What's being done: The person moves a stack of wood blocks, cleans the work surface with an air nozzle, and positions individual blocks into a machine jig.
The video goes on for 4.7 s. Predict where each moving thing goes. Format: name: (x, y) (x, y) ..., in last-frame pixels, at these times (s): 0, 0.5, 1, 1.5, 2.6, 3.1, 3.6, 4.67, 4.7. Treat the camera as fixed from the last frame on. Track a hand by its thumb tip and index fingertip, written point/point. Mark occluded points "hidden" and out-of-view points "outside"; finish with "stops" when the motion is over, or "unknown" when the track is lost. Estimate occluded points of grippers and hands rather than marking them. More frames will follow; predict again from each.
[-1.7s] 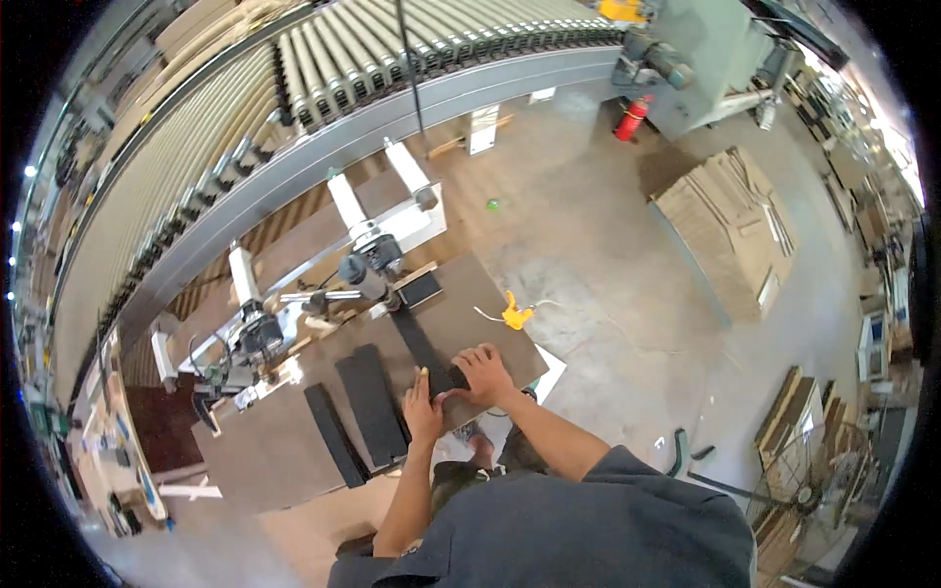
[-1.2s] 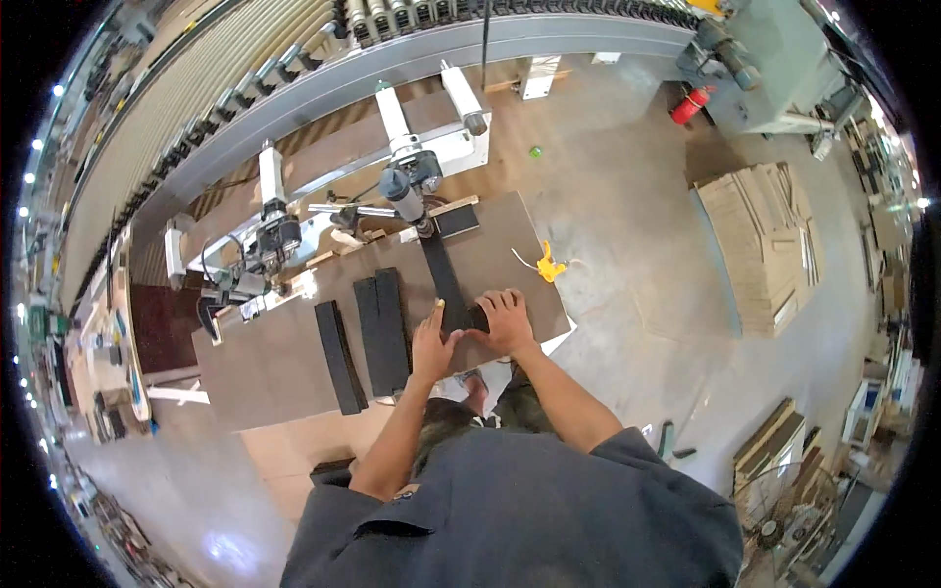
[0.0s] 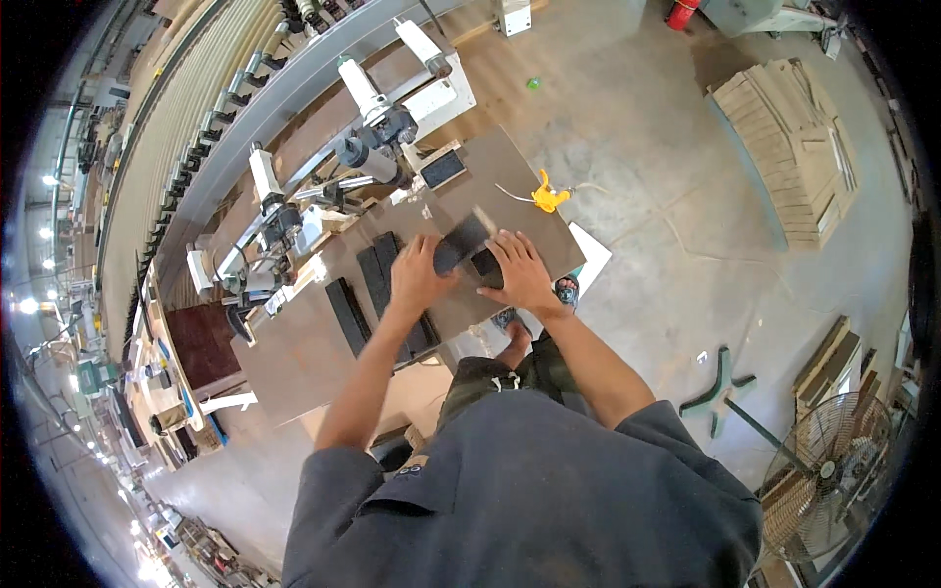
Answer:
long black wood block: (457, 245) (435, 229) (437, 225) (439, 229) (442, 225) (443, 232) (446, 226) (381, 300) (381, 300)
left hand: (452, 269)/(438, 242) (455, 243)/(427, 230) (452, 225)/(419, 215) (454, 226)/(423, 218) (454, 221)/(420, 212) (458, 229)/(436, 208) (470, 229)/(437, 207) (365, 330)/(340, 323) (364, 331)/(338, 324)

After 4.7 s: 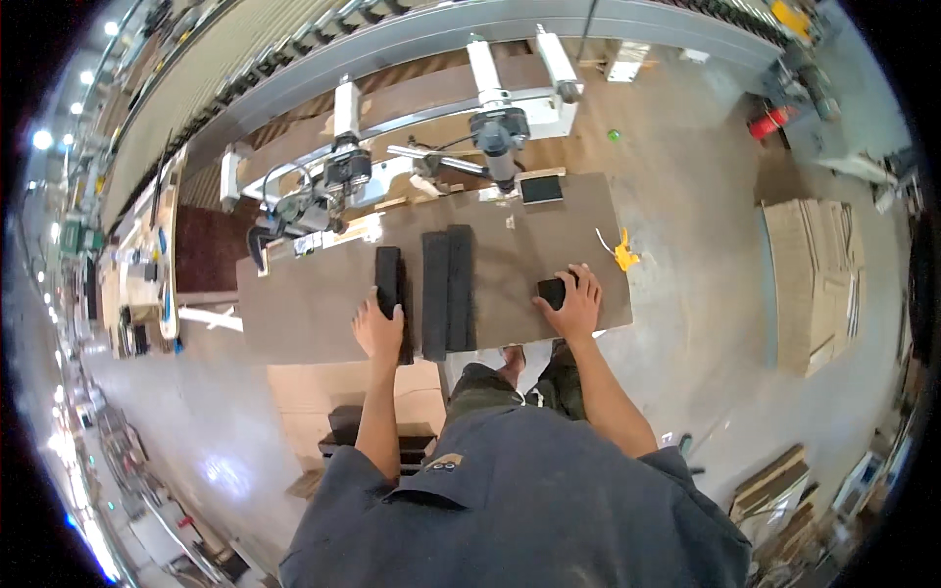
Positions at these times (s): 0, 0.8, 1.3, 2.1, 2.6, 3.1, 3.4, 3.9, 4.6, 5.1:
long black wood block: (387, 294) (530, 229) (518, 235) (520, 243) (522, 241) (525, 240) (523, 242) (521, 249) (521, 255) (515, 273)
left hand: (398, 308)/(374, 290) (537, 242)/(515, 218) (526, 239)/(510, 215) (526, 236)/(526, 222) (528, 232)/(528, 218) (534, 256)/(508, 222) (515, 248)/(509, 219) (493, 245)/(530, 234) (509, 236)/(524, 236) (496, 267)/(515, 265)

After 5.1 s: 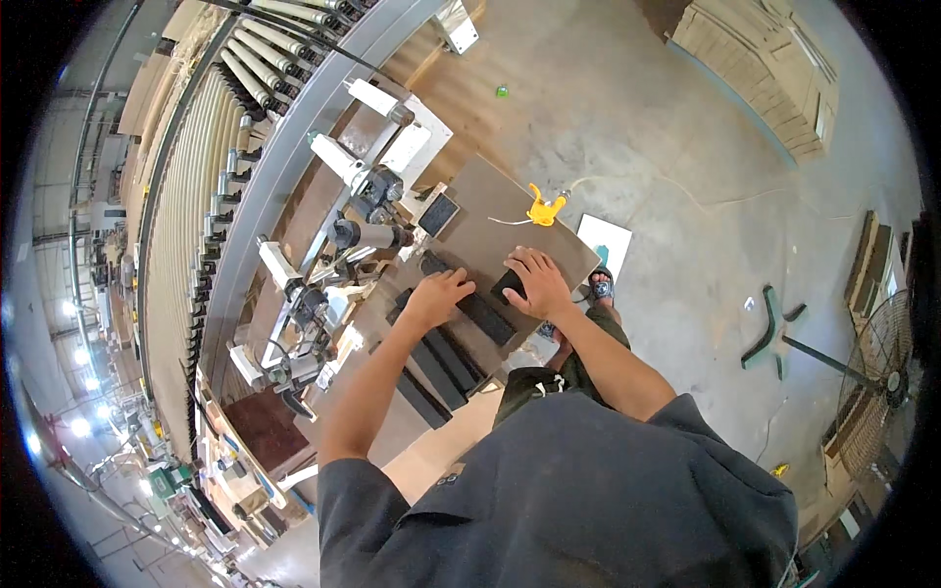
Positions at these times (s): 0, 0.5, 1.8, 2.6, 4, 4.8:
long black wood block: (468, 298) (451, 284) (456, 270) (452, 269) (437, 337) (437, 343)
long black wood block: (421, 400) (421, 400) (421, 400) (421, 400) (421, 400) (396, 356)
left hand: (455, 302)/(468, 288) (472, 286)/(434, 281) (469, 263)/(433, 265) (462, 262)/(426, 263) (465, 348)/(428, 342) (422, 360)/(393, 359)
right hand: (506, 290)/(509, 260) (513, 293)/(512, 257) (500, 310)/(506, 263) (494, 307)/(502, 261) (512, 292)/(508, 265) (513, 296)/(508, 266)

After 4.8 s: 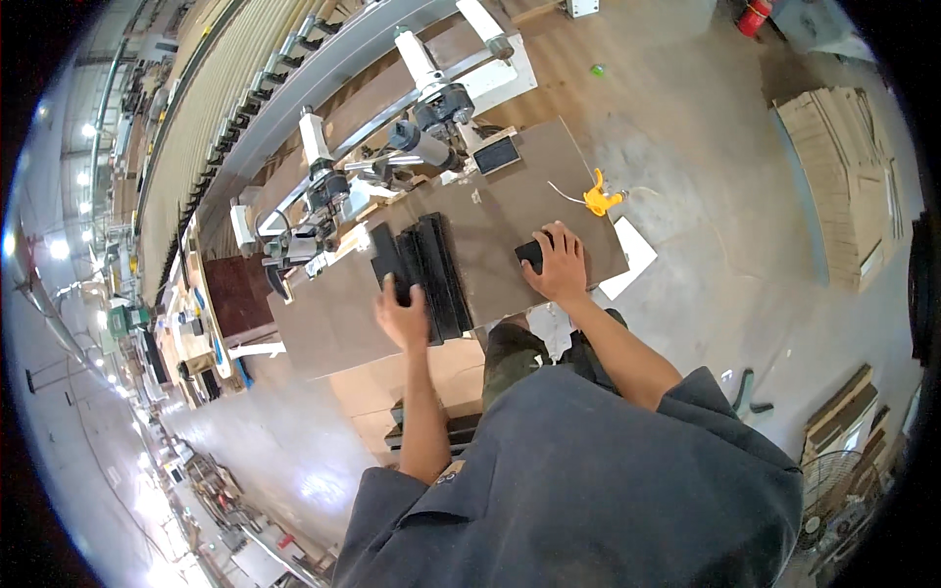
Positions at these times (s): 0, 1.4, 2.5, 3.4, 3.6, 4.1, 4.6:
long black wood block: (393, 273) (492, 218) (493, 221) (486, 221) (485, 222) (486, 230) (475, 237)
left hand: (416, 287)/(388, 275) (514, 269)/(498, 242) (515, 270)/(504, 245) (507, 270)/(499, 246) (495, 265)/(478, 239) (476, 223)/(495, 210) (458, 238)/(475, 217)

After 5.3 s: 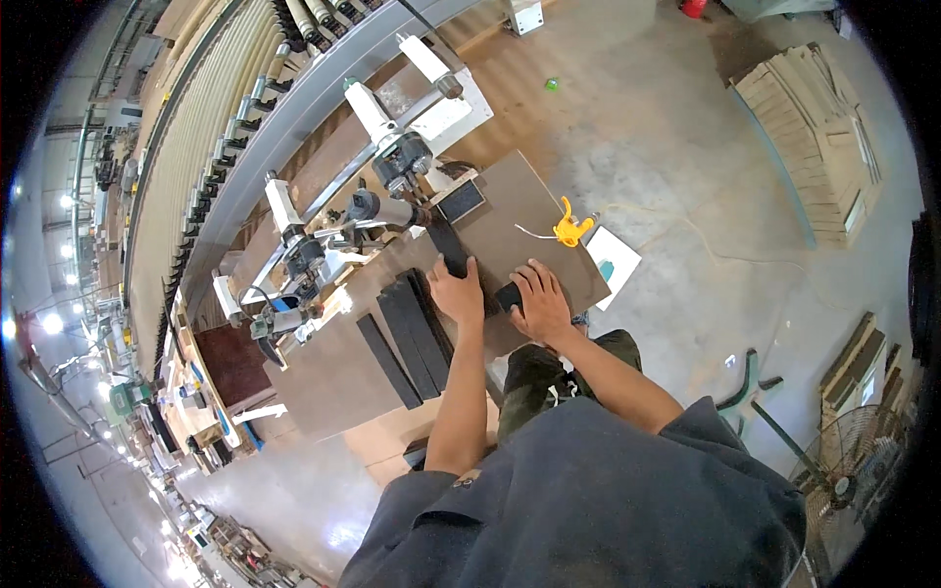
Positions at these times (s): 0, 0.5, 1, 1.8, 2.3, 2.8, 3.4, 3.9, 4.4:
long black wood block: (457, 262) (465, 263) (464, 265) (463, 263) (458, 264) (464, 267) (447, 279) (402, 342) (401, 343)
left hand: (469, 261)/(441, 263) (482, 295)/(464, 271) (483, 290)/(468, 266) (480, 288)/(458, 263) (473, 286)/(449, 264) (487, 281)/(460, 260) (474, 296)/(447, 277) (421, 360)/(403, 348) (393, 366)/(362, 357)
right hand: (514, 308)/(516, 276) (504, 316)/(515, 275) (505, 314)/(515, 277) (502, 313)/(512, 276) (496, 314)/(505, 277) (504, 313)/(509, 277) stops

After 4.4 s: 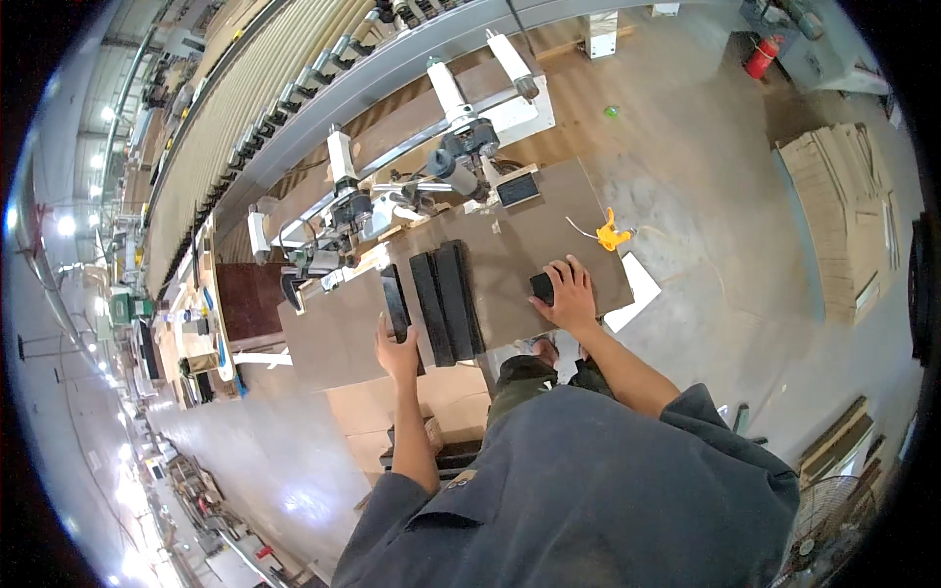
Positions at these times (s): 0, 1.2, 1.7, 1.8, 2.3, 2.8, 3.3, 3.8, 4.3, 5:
long black wood block: (397, 312) (503, 248) (504, 245) (504, 241) (507, 244) (503, 238) (504, 240) (504, 247) (501, 255) (506, 248)
left hand: (412, 330)/(384, 314) (523, 253)/(511, 238) (519, 246)/(513, 235) (523, 248)/(517, 235) (524, 245)/(519, 234) (521, 242)/(516, 234) (520, 242)/(512, 234) (520, 250)/(511, 238) (492, 259)/(511, 251) (518, 260)/(495, 239)

